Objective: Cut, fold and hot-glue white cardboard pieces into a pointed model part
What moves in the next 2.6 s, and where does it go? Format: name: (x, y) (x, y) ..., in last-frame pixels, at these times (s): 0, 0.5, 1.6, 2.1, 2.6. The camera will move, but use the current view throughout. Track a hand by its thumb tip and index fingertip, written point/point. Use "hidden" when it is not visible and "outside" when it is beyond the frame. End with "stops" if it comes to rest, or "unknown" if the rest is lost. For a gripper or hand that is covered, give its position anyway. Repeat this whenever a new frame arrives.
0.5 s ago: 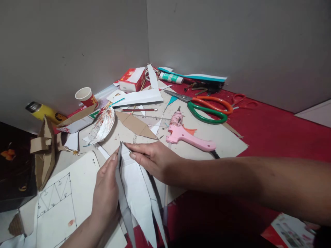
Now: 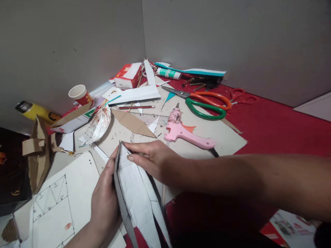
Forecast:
white cardboard boat-shaped model: (138, 194) (142, 197) (133, 197) (134, 199) (138, 205)
left hand: (110, 162)/(114, 152) (113, 163)/(118, 152) (113, 161)/(119, 153) (116, 165)/(123, 158) (121, 165)/(128, 160)
right hand: (129, 158)/(120, 144) (125, 163)/(121, 143) (130, 157)/(120, 147) (128, 157)/(123, 150) (133, 158)/(132, 157)

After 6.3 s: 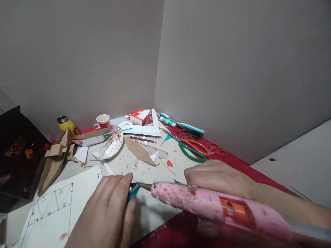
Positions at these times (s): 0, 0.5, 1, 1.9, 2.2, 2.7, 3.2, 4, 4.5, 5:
white cardboard boat-shaped model: (133, 193) (134, 193) (110, 214) (130, 223) (133, 225) (132, 222) (129, 220) (128, 224) (124, 210) (129, 205)
pink hot glue gun: hidden hidden (187, 175) hidden hidden hidden hidden hidden hidden (169, 169)
left hand: (132, 203)/(136, 176) (132, 202)/(138, 175) (114, 180)/(126, 176) (137, 190)/(153, 199) (140, 194)/(155, 203) (137, 192)/(154, 200) (127, 182)/(131, 176) (131, 182)/(136, 179) (117, 166)/(125, 160) (116, 165)/(121, 161)

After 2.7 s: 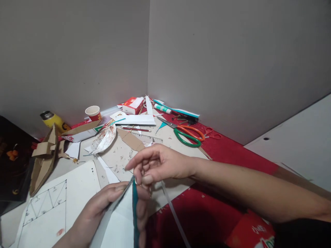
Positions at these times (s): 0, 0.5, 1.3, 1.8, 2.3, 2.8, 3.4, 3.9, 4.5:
white cardboard boat-shaped model: (121, 220) (121, 216) (120, 220) (117, 204) (122, 198) (130, 200) (133, 203) (133, 205) (134, 207)
left hand: (128, 187)/(145, 194) (119, 177)/(124, 170) (122, 176)/(129, 172) (107, 161)/(116, 154) (106, 160)/(112, 155) (119, 162)/(118, 159) (121, 162)/(120, 156) (117, 161)/(119, 159) (119, 164)/(120, 163)
right hand: (144, 186)/(128, 173) (125, 179)/(121, 159) (122, 171)/(116, 171) (121, 164)/(126, 162) (120, 165)/(118, 165) (123, 165)/(126, 168) (122, 166)/(124, 171) (123, 167)/(124, 172) (124, 169)/(125, 175)

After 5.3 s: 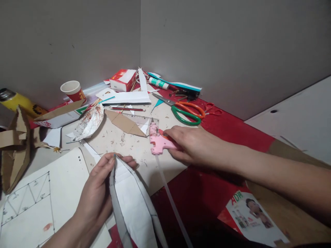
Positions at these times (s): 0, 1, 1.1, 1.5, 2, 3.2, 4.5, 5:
pink hot glue gun: (161, 143) (163, 159) (163, 165) (159, 170) (156, 171) (159, 152) (157, 158) (158, 157)
left hand: (117, 157)/(120, 159) (125, 162)/(121, 156) (125, 162)/(120, 159) (125, 161)/(119, 161) (125, 163)/(119, 163) (125, 163)/(119, 164) (126, 163)/(118, 162) (128, 162)/(119, 162)
right hand: (171, 148)/(166, 142) (153, 171)/(144, 166) (153, 177)/(159, 175) (150, 180)/(165, 174) (147, 178)/(162, 174) (151, 176)/(137, 166) (149, 171)/(146, 168) (150, 172)/(165, 169)

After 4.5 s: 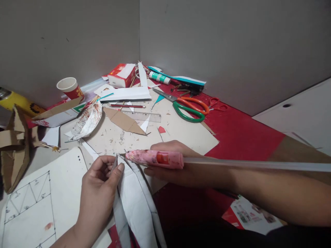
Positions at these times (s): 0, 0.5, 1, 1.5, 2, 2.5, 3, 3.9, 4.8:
pink hot glue gun: (155, 158) (156, 157) (156, 158) (156, 162) (168, 134) (173, 140) stops
left hand: (124, 164)/(116, 162) (126, 163)/(117, 162) (126, 162)/(117, 163) (126, 162)/(116, 162) (118, 160)/(109, 161) (116, 162)/(109, 162) (120, 161)/(113, 162) (119, 159)/(113, 160) (115, 157)/(111, 153)
right hand: (147, 173)/(144, 168) (148, 174)/(164, 170) (149, 171)/(167, 168) (152, 175)/(168, 173) (168, 142)/(174, 133) (127, 161)/(130, 166) (126, 161)/(124, 166) (125, 162)/(124, 164) (124, 161)/(120, 161)

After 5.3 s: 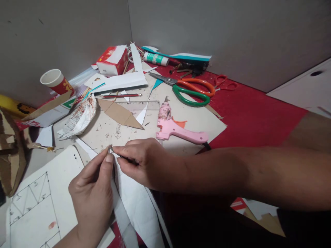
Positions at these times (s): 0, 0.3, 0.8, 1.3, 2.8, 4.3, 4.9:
white cardboard boat-shaped model: (133, 203) (133, 205) (132, 205) (129, 194) (125, 191) (124, 195) (101, 190)
left hand: (110, 156)/(105, 150) (112, 155)/(107, 150) (111, 154)/(109, 150) (90, 148)/(99, 138) unknown
right hand: (118, 160)/(113, 155) (118, 161)/(115, 162) (119, 160)/(116, 163) (117, 151)/(111, 144) (120, 154)/(123, 154) (113, 159)/(112, 154) (170, 136)/(165, 121)

